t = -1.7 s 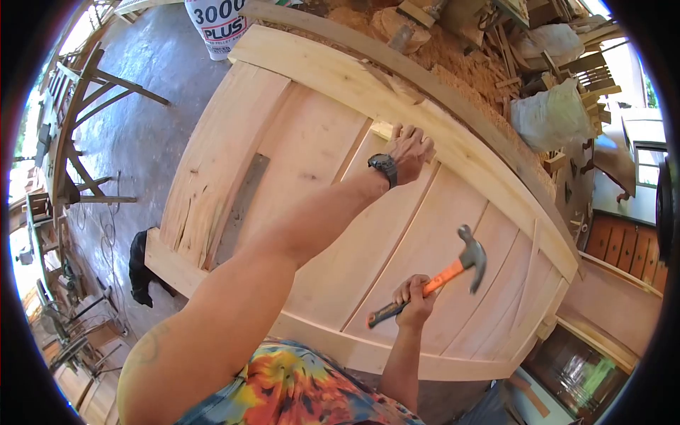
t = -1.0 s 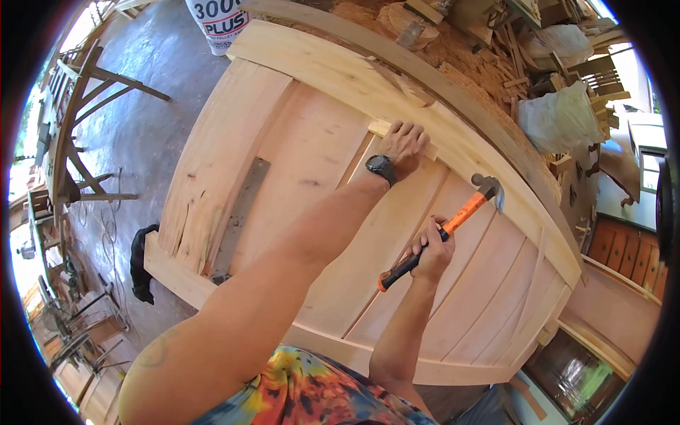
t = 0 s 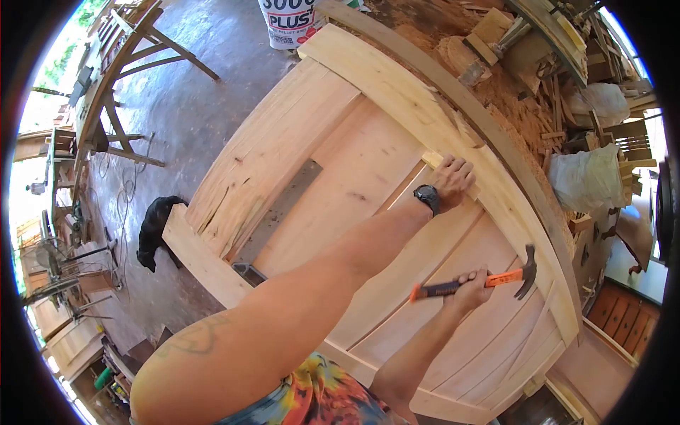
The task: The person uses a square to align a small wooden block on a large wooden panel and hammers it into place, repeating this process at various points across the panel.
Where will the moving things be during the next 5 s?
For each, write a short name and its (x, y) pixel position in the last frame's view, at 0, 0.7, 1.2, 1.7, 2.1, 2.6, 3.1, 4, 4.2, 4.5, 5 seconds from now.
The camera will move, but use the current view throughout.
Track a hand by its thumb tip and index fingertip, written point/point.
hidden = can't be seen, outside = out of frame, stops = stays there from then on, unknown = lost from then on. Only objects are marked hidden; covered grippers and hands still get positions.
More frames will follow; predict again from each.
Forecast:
orange and black claw hammer: (490, 282) (455, 309) (425, 323) (420, 327) stops
small wooden block: (449, 174) (445, 184) (372, 285) stops
metal try square: (272, 218) (272, 218) (272, 218) (272, 218) (276, 223) (278, 221) (262, 228) (271, 222) (271, 222) (268, 223) (277, 233)
left hand: (468, 183)/(468, 178) (462, 203)/(464, 196) (355, 316)/(367, 300) (277, 310)/(279, 298) (281, 309)/(276, 296) (289, 305)/(287, 294) (266, 310)/(261, 304) (242, 287)/(232, 269) (242, 287)/(233, 269) (242, 287)/(232, 269) (245, 288)/(237, 274)
right hand: (484, 266)/(484, 269) (439, 308)/(444, 305) (417, 327)/(433, 325) (335, 331)/(369, 325) (329, 330)/(367, 324) (329, 328)/(367, 322) (288, 323)/(292, 307) (261, 312)/(268, 293) (261, 310)/(268, 293) (262, 311)/(266, 293) (278, 311)/(282, 293)

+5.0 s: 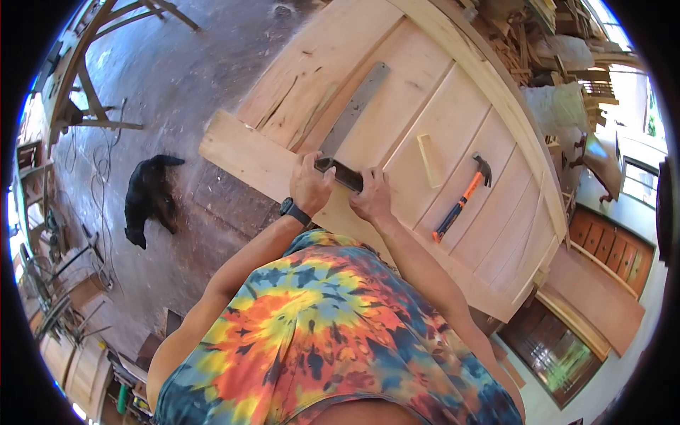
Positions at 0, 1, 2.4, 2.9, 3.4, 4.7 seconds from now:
orange and black claw hammer: (466, 195) (466, 195) (467, 197) (479, 197) (520, 196) (527, 186)
small wooden block: (429, 160) (429, 160) (429, 160) (466, 141) (502, 118) (502, 120)
metal try square: (350, 115) (402, 151) (406, 152) (404, 146) stops
left hand: (331, 167)/(320, 154) (408, 214)/(409, 210) (416, 207)/(425, 194) (475, 157)/(482, 152) (513, 134)/(519, 124) (510, 126)/(514, 121)
right hand: (359, 192)/(360, 173) (410, 221)/(412, 211) (449, 221)/(463, 213) (473, 214)/(470, 210) (514, 192)/(512, 194) (521, 174)/(520, 179)

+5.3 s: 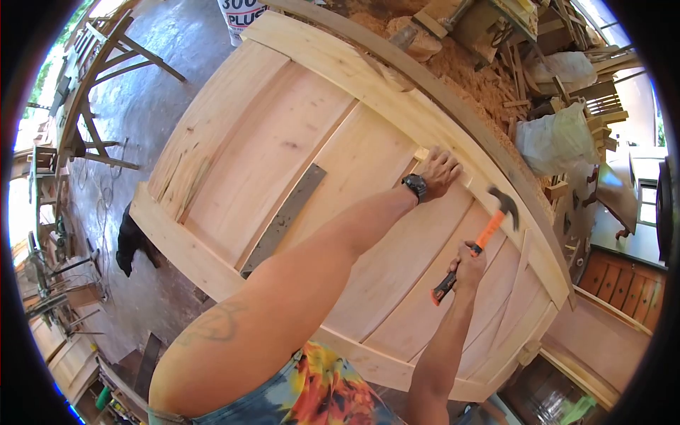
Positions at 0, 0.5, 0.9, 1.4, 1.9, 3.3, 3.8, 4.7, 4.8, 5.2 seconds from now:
orange and black claw hammer: (481, 241) (468, 234) (431, 283) (416, 289) (416, 289) (416, 289) (416, 289) (422, 288) (423, 280) (426, 290)
small wooden block: (442, 167) (441, 166) (399, 241) (268, 294) (259, 286) (295, 300) (350, 333) (329, 316) (302, 298) (354, 327)
metal try square: (280, 221) (280, 221) (280, 221) (280, 221) (284, 223) (315, 225) (365, 260) (360, 250) stops
left hand: (453, 175)/(458, 168) (451, 176)/(456, 169) (409, 251)/(420, 241) (282, 300)/(284, 294) (271, 293)/(273, 288) (302, 302)/(306, 301) (357, 334)/(360, 333) (336, 325)/(329, 321) (314, 310)/(307, 300) (354, 332)/(352, 319)
right hand: (459, 246)/(463, 245) (445, 236)/(449, 238) (409, 291)/(413, 292) (344, 305)/(350, 291) (296, 315)/(298, 297) (326, 313)/(328, 309) (377, 343)/(378, 339) (404, 338)/(412, 336) (398, 333)/(408, 326) (406, 334)/(405, 328)

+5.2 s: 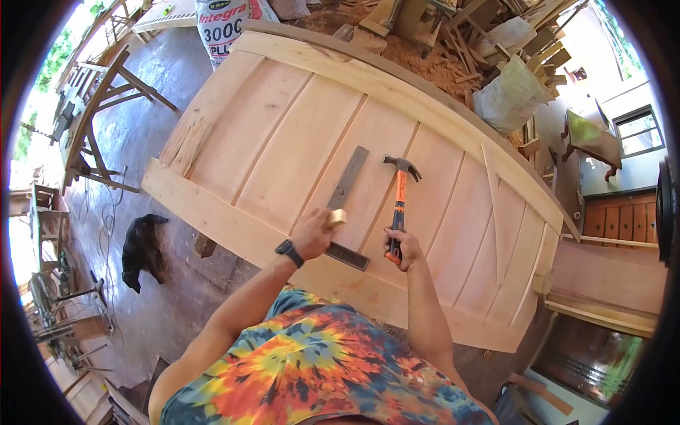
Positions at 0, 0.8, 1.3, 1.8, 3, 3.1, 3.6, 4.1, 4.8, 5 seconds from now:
orange and black claw hammer: (401, 201) (472, 233) (474, 190) (488, 200) (501, 198) (485, 194) (476, 185) (413, 319) (380, 322) (373, 324)
small wooden block: (335, 219) (438, 132) (438, 131) (437, 132) (438, 131) (438, 131) (437, 131) (424, 163) (333, 241) (325, 230)
left hand: (336, 224)/(331, 211) (441, 140)/(445, 134) (445, 131)/(447, 123) (443, 133)/(445, 122) (443, 131)/(445, 122) (443, 131)/(445, 122) (443, 131)/(445, 122) (428, 164)/(429, 164) (338, 243)/(340, 243) (328, 232)/(331, 231)
right hand: (389, 232)/(388, 231) (450, 233)/(451, 239) (456, 183)/(459, 186) (471, 186)/(474, 189) (478, 189)/(482, 192) (468, 183)/(472, 186) (459, 188)/(464, 190) (400, 321)/(403, 326) (361, 326)/(363, 332) (353, 329)/(356, 335)

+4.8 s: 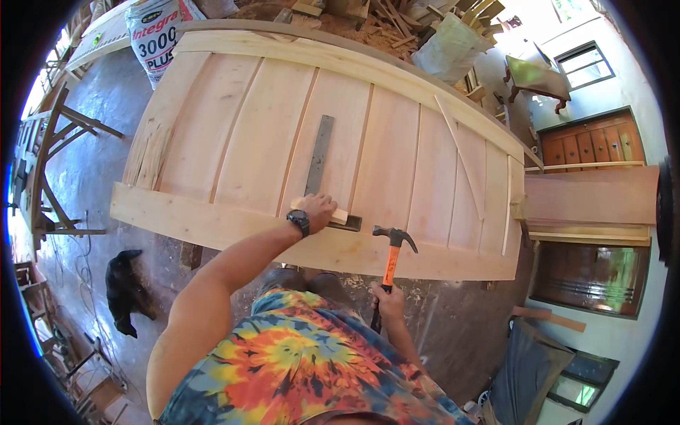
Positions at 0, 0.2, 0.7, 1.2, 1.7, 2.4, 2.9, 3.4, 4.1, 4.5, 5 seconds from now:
orange and black claw hammer: (389, 276) (382, 281) (395, 259) (366, 181) (274, 150) (257, 131) (246, 121) (300, 150) (399, 220) stops
small wooden block: (321, 210) (311, 202) (244, 146) (247, 204) (248, 202) (252, 207) (252, 207) (237, 221) (217, 230) stops
metal try square: (317, 165) (307, 155) (249, 121) (240, 130) (240, 130) (240, 130) (240, 130) (240, 130) (249, 116) (248, 117) (292, 162)
left hand: (327, 211)/(329, 210) (314, 203)/(317, 202) (250, 156)/(245, 150) (251, 193)/(243, 198) (252, 196)/(244, 196) (256, 202)/(251, 203) (257, 203)/(252, 204) (225, 214)/(229, 211) (238, 181)/(241, 161) (257, 177)/(261, 160) (325, 221)/(325, 208)
right hand: (374, 284)/(378, 290) (368, 289)/(372, 294) (381, 270)/(385, 274) (363, 194)/(370, 191) (279, 163)/(284, 154) (194, 126)/(197, 120) (200, 139)/(195, 135) (305, 155)/(306, 151) (389, 224)/(395, 225) stops

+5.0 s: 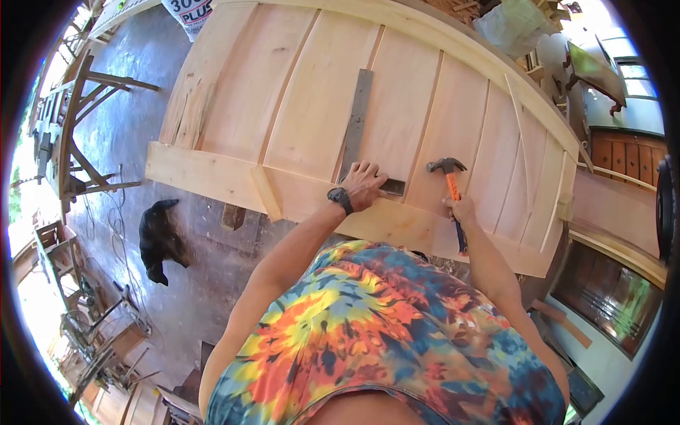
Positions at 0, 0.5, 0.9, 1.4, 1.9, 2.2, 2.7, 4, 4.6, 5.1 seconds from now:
orange and black claw hammer: (455, 199) (454, 199) (454, 199) (454, 199) (453, 198) (453, 198) (454, 198) (316, 123) (293, 116) (265, 116)
small wooden block: (266, 192) (266, 192) (266, 192) (266, 192) (266, 192) (266, 192) (266, 192) (299, 171) stops
metal try square: (355, 127) (359, 131) (358, 131) (357, 132) (358, 133) (358, 133) (335, 116) (275, 94) stops
left hand: (383, 193)/(384, 179) (386, 186)/(380, 183) (385, 184)/(381, 183) (380, 183)/(382, 183) (381, 183)/(380, 183) (381, 184)/(381, 183) (358, 165)/(356, 165) (304, 160)/(293, 167) (314, 165)/(303, 164) (316, 167)/(305, 164)
right hand: (444, 199)/(449, 202) (443, 201)/(447, 203) (443, 199)/(448, 202) (443, 199)/(447, 201) (443, 199)/(447, 201) (443, 199)/(447, 201) (443, 199)/(447, 202) (316, 139)/(324, 129) (306, 126)/(303, 112) (276, 116)/(270, 109)

